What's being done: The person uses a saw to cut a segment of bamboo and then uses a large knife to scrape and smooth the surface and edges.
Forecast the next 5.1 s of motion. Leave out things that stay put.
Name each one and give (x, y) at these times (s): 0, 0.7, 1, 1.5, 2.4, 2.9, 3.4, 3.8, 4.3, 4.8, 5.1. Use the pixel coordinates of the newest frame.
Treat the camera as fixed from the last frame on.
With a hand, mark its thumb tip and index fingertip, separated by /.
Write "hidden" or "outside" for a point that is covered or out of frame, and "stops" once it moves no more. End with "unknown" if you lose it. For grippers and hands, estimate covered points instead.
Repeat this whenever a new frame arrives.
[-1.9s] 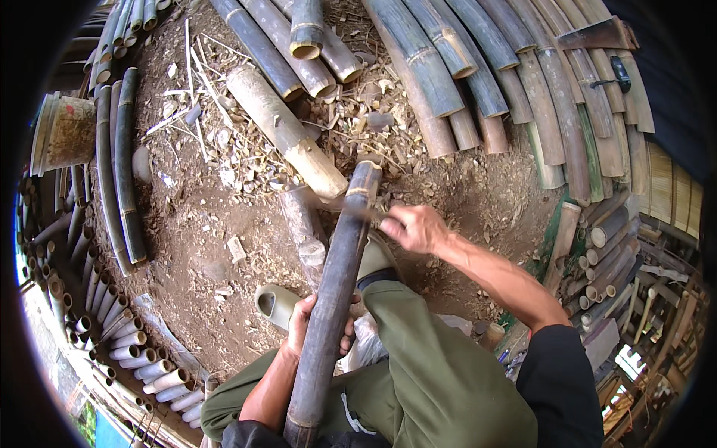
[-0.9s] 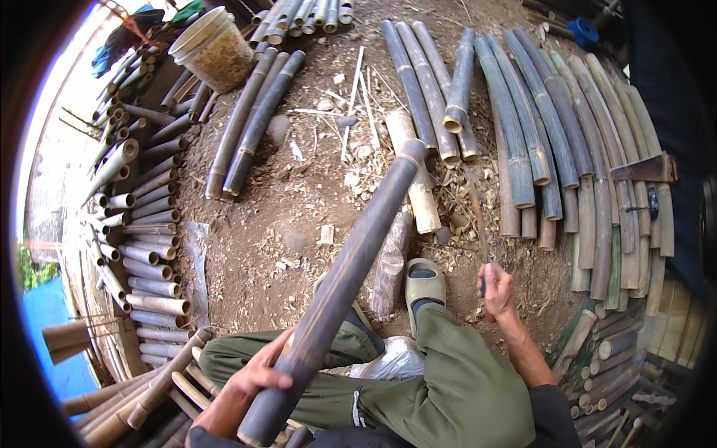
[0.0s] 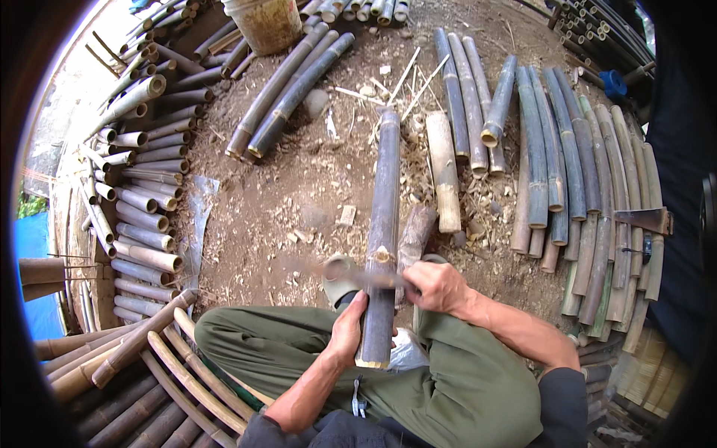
dark purple-grey bamboo segment: (384, 230) (381, 224) (377, 227) (372, 226) (369, 222) (366, 223) (360, 222) (357, 221) (351, 220) (348, 222) (342, 215)
large knife with dark handle: (356, 276) (384, 214) (369, 250) (366, 243) (360, 250) (339, 264) (340, 265) (331, 280) (319, 289) (320, 284) (310, 300)
left hand: (357, 294)/(386, 303) (352, 289)/(389, 301) (346, 286)/(385, 298) (339, 286)/(384, 298) (335, 285)/(380, 297) (331, 288)/(378, 301) (324, 286)/(375, 298) (326, 285)/(373, 293) (319, 284)/(365, 295) (319, 284)/(365, 292) (310, 282)/(356, 290)
right hand: (408, 278)/(413, 271) (408, 254)/(416, 252) (401, 259)/(411, 259) (398, 258)/(407, 257) (399, 258)/(404, 260) (392, 258)/(398, 259) (389, 260)/(393, 260) (383, 259)/(390, 258) (380, 265)/(384, 263) (376, 265)/(380, 258) (370, 265)/(376, 261)

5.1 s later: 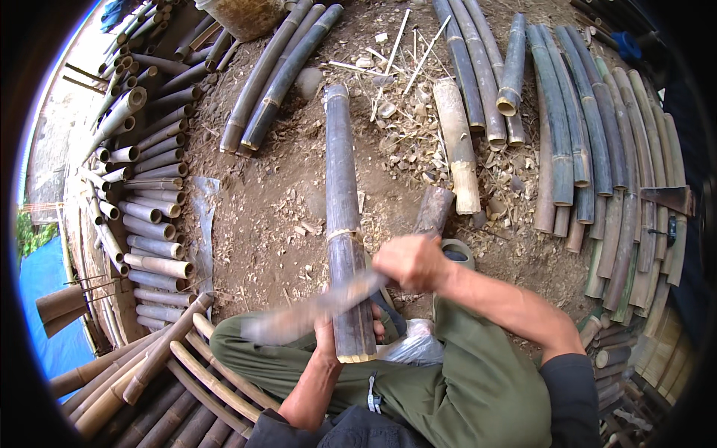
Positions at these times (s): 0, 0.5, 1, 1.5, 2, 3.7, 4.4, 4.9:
dark purple-grey bamboo segment: (343, 216) (347, 214) (324, 75) stops
large knife with dark handle: (319, 307) (322, 273) (513, 225) (529, 275) (514, 237) hidden (513, 243) (453, 245)
blue-green bamboo segment: (557, 114) (557, 114) (557, 114) (557, 114) (557, 114) (546, 107) (434, 231) (450, 293)
short blue-grey bamboo tube: (513, 65) (513, 65) (513, 65) (513, 65) (513, 65) (528, 46) (529, 82) (529, 82)
dark navy bamboo segment: (286, 74) (286, 74) (286, 74) (289, 63) (307, 70) stops
left hand: (318, 286)/(368, 292) (324, 287)/(371, 290) (315, 163)/(292, 133) (260, 126)/(235, 135) (454, 87)/(426, 71) (537, 120)/(515, 125) (361, 316)/(355, 282) (397, 363)/(386, 329)
right hand: (381, 263)/(387, 259) (389, 234)/(395, 236) (510, 264)/(512, 269) (515, 313)/(532, 302) (519, 261)/(542, 246) (512, 188)/(540, 178) (513, 285)/(526, 275) (483, 280)/(489, 280)

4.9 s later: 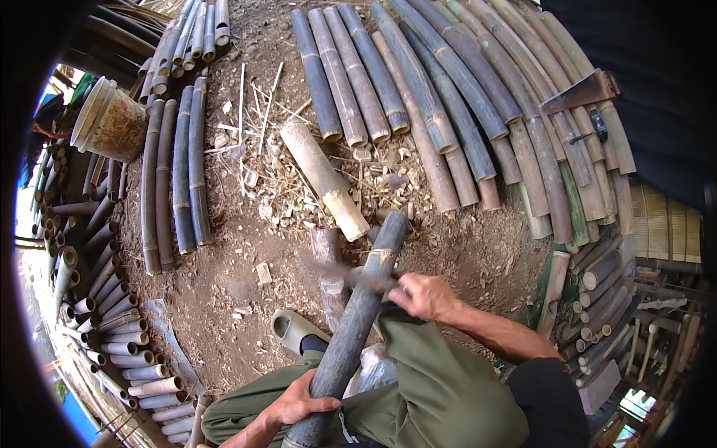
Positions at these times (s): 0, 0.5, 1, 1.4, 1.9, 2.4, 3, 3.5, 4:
large knife with dark handle: (353, 276) (361, 242) (373, 234) (361, 258) (434, 235) (287, 221) (326, 256) (291, 269) (299, 281)
blue-green bamboo segment: (352, 330) (351, 322) (353, 324) (350, 323) (240, 316) (233, 326) (249, 311) stops
left hand: (340, 404)/(329, 373) (339, 401)/(327, 374) (340, 401)/(327, 374) (341, 398)/(327, 372) (228, 348)/(229, 313) (204, 353)/(204, 326) (216, 329)/(218, 302) (275, 317)/(272, 297) (277, 313)/(270, 290)
right hand: (396, 294)/(408, 287) (389, 279)/(403, 279) (394, 265)/(411, 267) (394, 281)/(410, 281) (424, 257)/(434, 249) (315, 242)/(320, 231) (365, 289)/(370, 269) (336, 298)/(341, 281) (342, 292)/(347, 277)

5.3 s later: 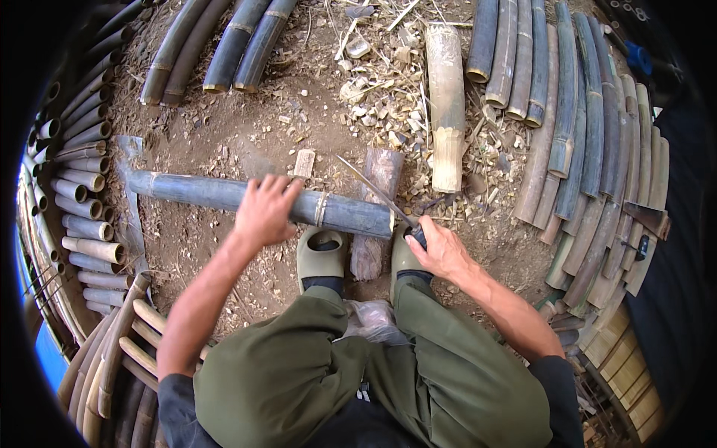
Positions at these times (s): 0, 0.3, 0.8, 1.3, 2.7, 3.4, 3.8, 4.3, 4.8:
large knife with dark handle: (381, 196) (369, 189) (384, 191) (355, 156) (360, 168) (370, 173) (364, 162) (363, 194) (379, 186)
blue-green bamboo segment: (260, 198) (258, 201) (262, 197) (258, 204) (253, 185) (257, 184) (258, 191) stops
left hand: (286, 223)/(291, 185) (284, 225)/(289, 192) (282, 215)/(286, 190) (282, 216)/(289, 191) (266, 196)/(277, 174) (273, 212)/(286, 176) (279, 209)/(289, 179) stops

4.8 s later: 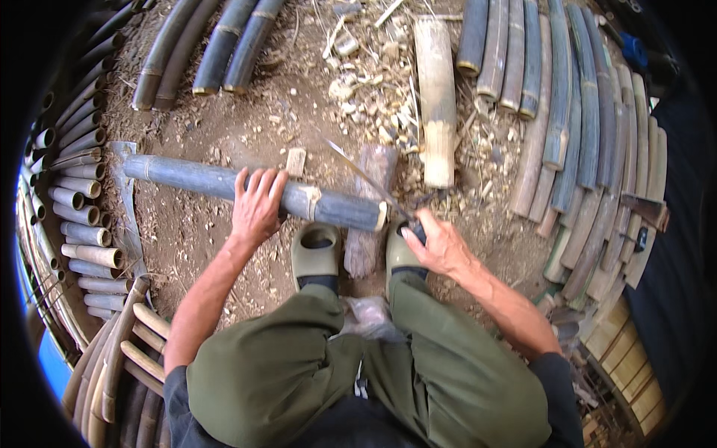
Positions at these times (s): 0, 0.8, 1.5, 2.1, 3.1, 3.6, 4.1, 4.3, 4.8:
large knife with dark handle: (372, 184) (357, 176) (388, 184) (503, 216) (360, 185) (376, 202) (380, 192) (372, 180) (379, 194)
blue-green bamboo segment: (257, 188) (254, 196) (254, 194) (195, 98) (247, 196) (254, 196) stops
left hand: (276, 207)/(281, 175) (274, 199)/(278, 180) (283, 208)/(290, 180) (219, 127)/(196, 94) (288, 222)/(289, 180) (288, 214)/(291, 189) (291, 213)/(292, 185) (292, 203)/(292, 185) (293, 213)/(298, 183)
right hand: (404, 231)/(415, 219) (400, 238)/(411, 223) (420, 239)/(427, 227) (487, 269)/(485, 271) (404, 250)/(415, 230) (401, 245)/(411, 229) (408, 237)/(416, 224) (401, 239)/(410, 223) (413, 231)/(422, 222)

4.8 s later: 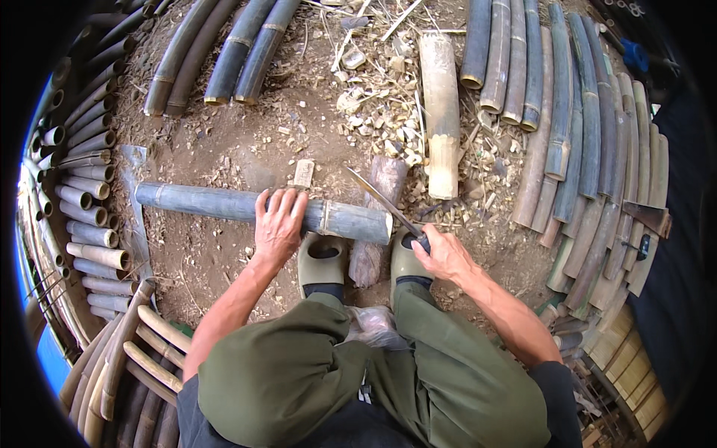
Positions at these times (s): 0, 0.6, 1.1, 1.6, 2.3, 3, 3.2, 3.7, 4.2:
large knife with dark handle: (387, 205) (402, 224) (387, 199) (370, 166) (374, 192) (374, 194) (387, 201) (394, 202) (360, 173)
left hand: (303, 222)/(308, 193) (286, 218)/(296, 189) (287, 213)/(293, 187) (285, 205)/(290, 188) (287, 221)/(295, 191) (290, 212)/(292, 193) (289, 208)/(295, 192) (289, 226)/(298, 193) (286, 223)/(295, 196)
right hand: (418, 241)/(428, 232) (410, 250)/(421, 234) (411, 243)/(422, 234) (402, 247)/(413, 231) (410, 246)/(420, 234) (413, 244)/(424, 234) (420, 243)/(432, 238) (424, 244)/(432, 234) (407, 254)/(418, 237)

